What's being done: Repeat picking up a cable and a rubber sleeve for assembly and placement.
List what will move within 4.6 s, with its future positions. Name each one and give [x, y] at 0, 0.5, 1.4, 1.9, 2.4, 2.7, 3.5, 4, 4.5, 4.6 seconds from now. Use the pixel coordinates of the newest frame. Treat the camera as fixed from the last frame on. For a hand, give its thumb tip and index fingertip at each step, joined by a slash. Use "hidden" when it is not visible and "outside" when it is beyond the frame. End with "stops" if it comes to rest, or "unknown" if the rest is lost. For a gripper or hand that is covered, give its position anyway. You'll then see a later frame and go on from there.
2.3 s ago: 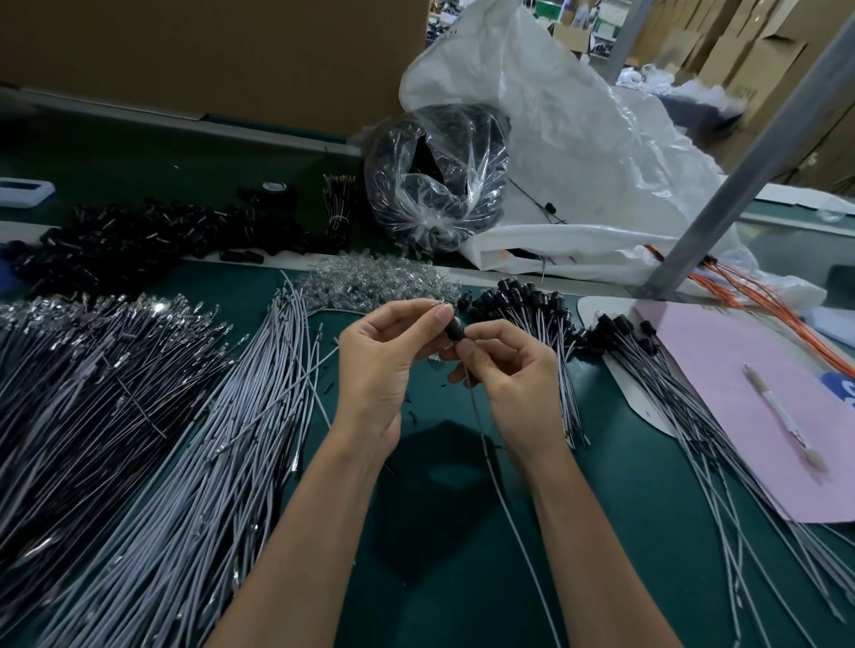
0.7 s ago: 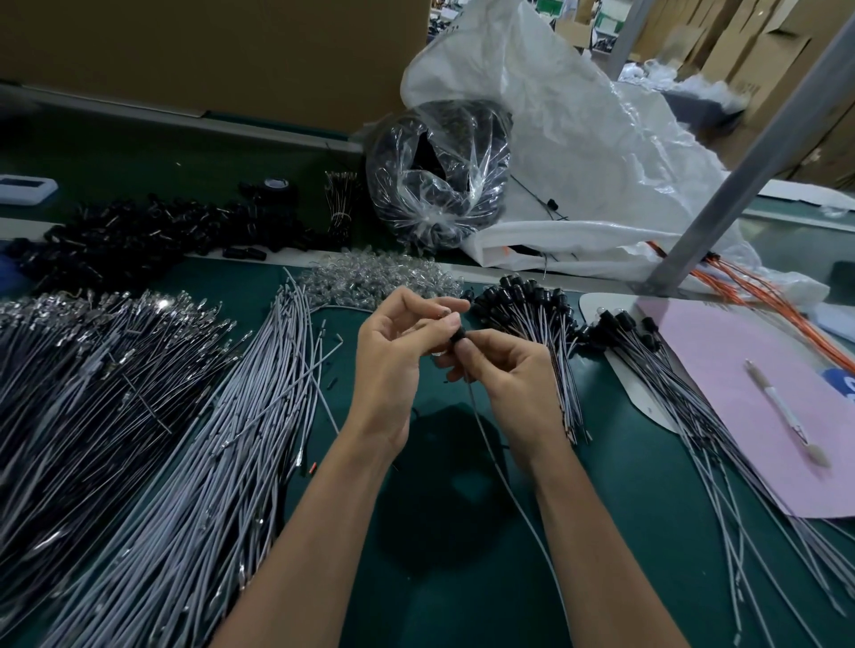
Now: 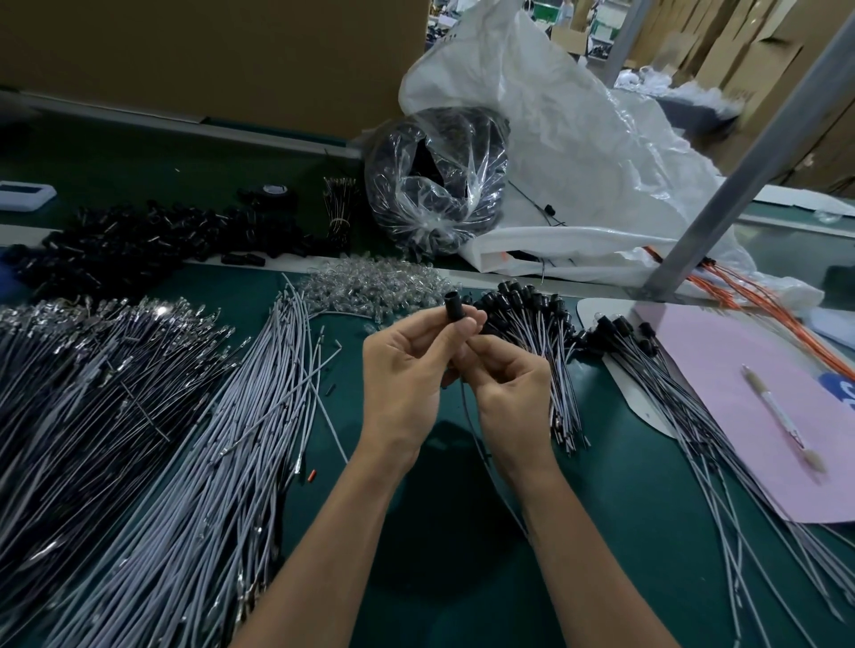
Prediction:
long gray cable with black sleeve: [484, 454] [489, 488] [402, 461] [406, 467] [397, 478] [397, 487] [402, 498] [402, 526] [406, 511] [406, 512]
small clear plastic insert: hidden hidden hidden [456, 313] [461, 317] [462, 324] [468, 335] [469, 340] [469, 341] hidden
left hand: [473, 322]/[477, 311] [436, 305]/[449, 302] [367, 312]/[369, 306] [430, 326]/[425, 310] [453, 336]/[451, 322] [451, 339]/[458, 321] [451, 343]/[461, 329] [454, 347]/[459, 329] [456, 348]/[466, 336] [459, 348]/[468, 331]
right hand: [449, 343]/[444, 339] [435, 353]/[423, 351] [410, 342]/[386, 328] [462, 318]/[462, 299] [467, 322]/[464, 308] [469, 332]/[463, 316] [470, 342]/[471, 336] [472, 347]/[469, 344] stops

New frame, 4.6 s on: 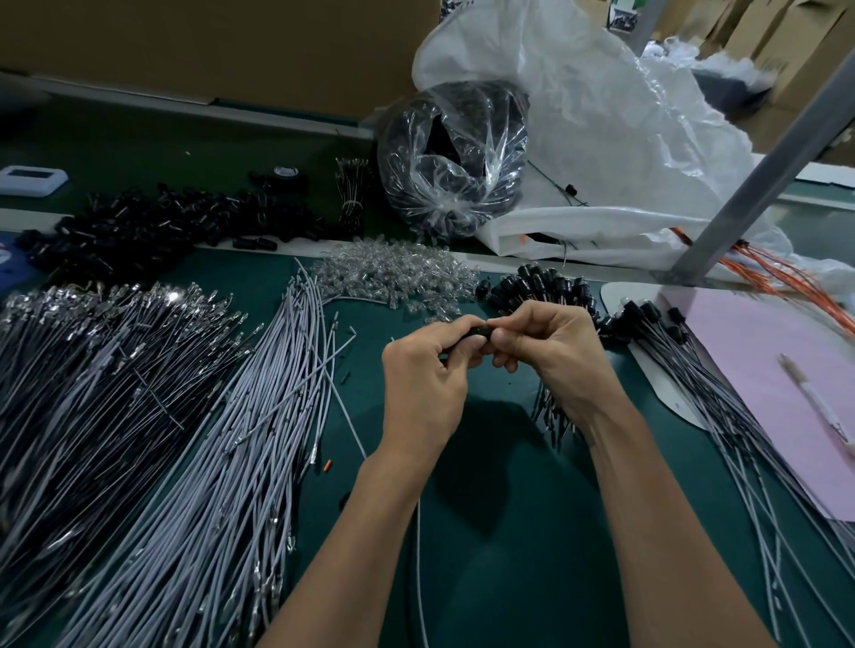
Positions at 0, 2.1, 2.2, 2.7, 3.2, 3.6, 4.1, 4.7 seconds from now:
short gray wire: hidden [361, 366] [410, 353] [481, 374] [488, 385] [483, 389] [497, 379] [537, 429]
short black wire: hidden hidden hidden hidden hidden [221, 309] [432, 358] [538, 402]
left hand: [475, 336]/[485, 318] [320, 353]/[316, 329] [214, 358]/[192, 304] [212, 381]/[199, 354] [212, 366]/[206, 371] [195, 327]/[188, 335] [410, 336]/[444, 327] [530, 391]/[553, 390]
right hand: [486, 339]/[487, 331] [364, 305]/[359, 320] [415, 279]/[407, 279] [470, 307]/[460, 293] [469, 291]/[461, 309] [466, 289]/[451, 313] [477, 298]/[464, 299] [508, 304]/[505, 315]

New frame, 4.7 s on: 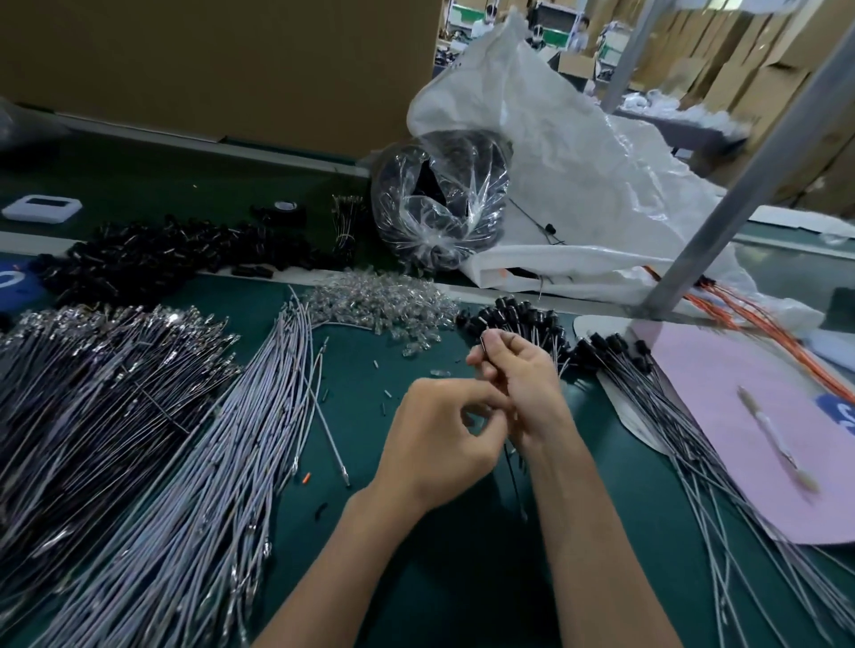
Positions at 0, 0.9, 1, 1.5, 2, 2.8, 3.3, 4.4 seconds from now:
short gray wire: [508, 448] [471, 411] [472, 411] [473, 412] [435, 361] [433, 364] [426, 363] [420, 362]
short black wire: [506, 421] hidden hidden hidden hidden [431, 357] [426, 359] [420, 357]
left hand: [497, 410]/[518, 409] [434, 343]/[431, 331] [440, 345]/[435, 329] [434, 346]/[430, 338] [433, 349]/[428, 340] [424, 342]/[422, 336] [409, 341]/[402, 335] [251, 278]/[265, 281]
right hand: [483, 333]/[479, 342] [438, 353]/[439, 353] [440, 351]/[441, 353] [436, 357]/[430, 360] [438, 362]/[434, 366] [439, 364]/[430, 365] [433, 369]/[429, 371] [428, 371]/[425, 374]

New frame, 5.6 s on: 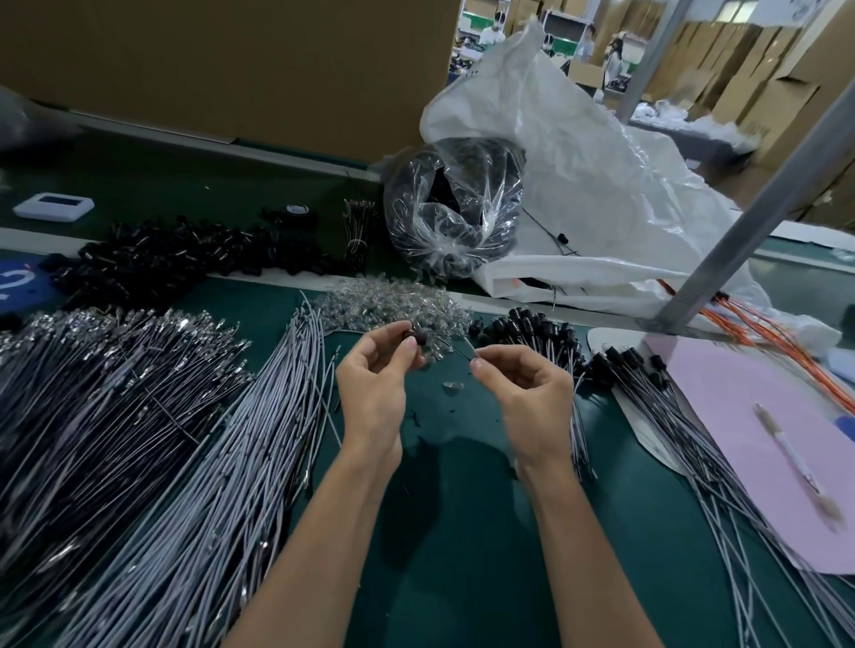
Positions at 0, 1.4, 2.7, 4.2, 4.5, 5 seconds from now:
short gray wire: [472, 349] hidden [456, 364] [475, 357] [466, 350] [401, 317]
short black wire: [472, 345] [447, 341] [456, 386] [440, 343] [447, 340] [404, 313]
black rubber sleeve: [417, 338] [464, 358] [426, 346] [466, 356] stops
left hand: [411, 343]/[412, 327] [456, 348]/[451, 340] [415, 338]/[414, 332] [458, 350]/[445, 338] [457, 349]/[459, 341] [355, 282]/[362, 275]
right hand: [470, 361]/[474, 356] [466, 363]/[472, 352] [468, 370]/[466, 363] [474, 360]/[479, 341] [468, 361]/[471, 337] [457, 365]/[460, 351]

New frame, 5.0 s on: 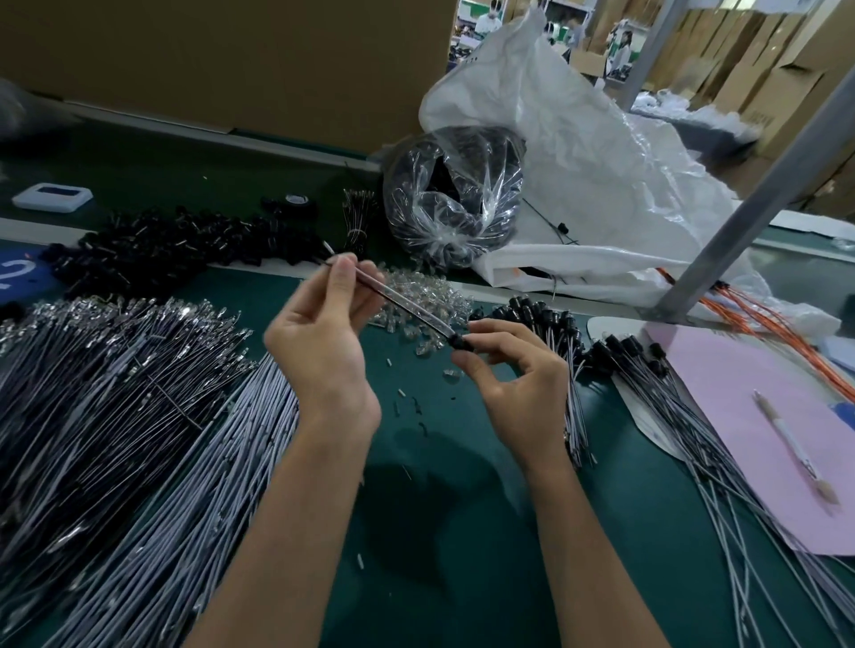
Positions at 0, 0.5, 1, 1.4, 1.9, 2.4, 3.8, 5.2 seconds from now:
short gray wire: [398, 303] [480, 350] [483, 398] [480, 397] [476, 395] [458, 391] [461, 396] [457, 402]
short black wire: [401, 299] [483, 346] [488, 402] [485, 399] [482, 396] [475, 396] [478, 440] hidden
black rubber sleeve: [460, 343] [541, 315] [452, 332] [447, 323] [457, 338] [444, 336] [446, 341] [442, 314]
left hand: [351, 266]/[358, 260] [386, 357]/[409, 350] [465, 338]/[478, 345] [459, 330]/[464, 324] [456, 325]/[455, 316] [435, 315]/[437, 311] [438, 318]/[444, 319] [463, 327]/[465, 315]
right hand: [455, 352]/[458, 338] [542, 314]/[522, 309] [455, 356]/[458, 329] [451, 352]/[456, 326] [452, 351]/[462, 325] [446, 357]/[451, 349] [447, 355]/[446, 349] [444, 347]/[441, 359]

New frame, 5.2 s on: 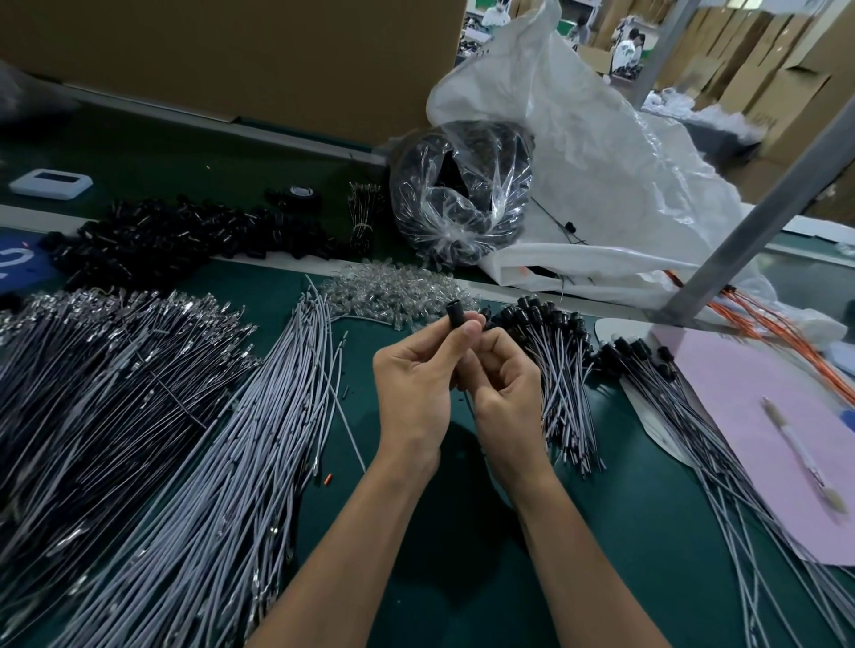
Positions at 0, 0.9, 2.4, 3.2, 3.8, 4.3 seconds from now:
short gray wire: [469, 404] hidden [408, 465] [406, 481] stops
black rubber sleeve: [456, 314] [467, 319] [403, 331] [453, 343] [465, 345] [469, 351]
small clear plastic insert: hidden hidden [443, 336] [467, 334] [475, 340] [478, 348]
left hand: [477, 328]/[479, 315] [474, 336]/[479, 325] [410, 333]/[402, 322] [443, 357]/[457, 340] [457, 351]/[460, 335] [463, 356]/[463, 340]
right hand: [456, 347]/[453, 359] [460, 359]/[444, 348] [453, 340]/[447, 334] [473, 334]/[467, 331] [476, 338]/[472, 330] [474, 344]/[474, 350]

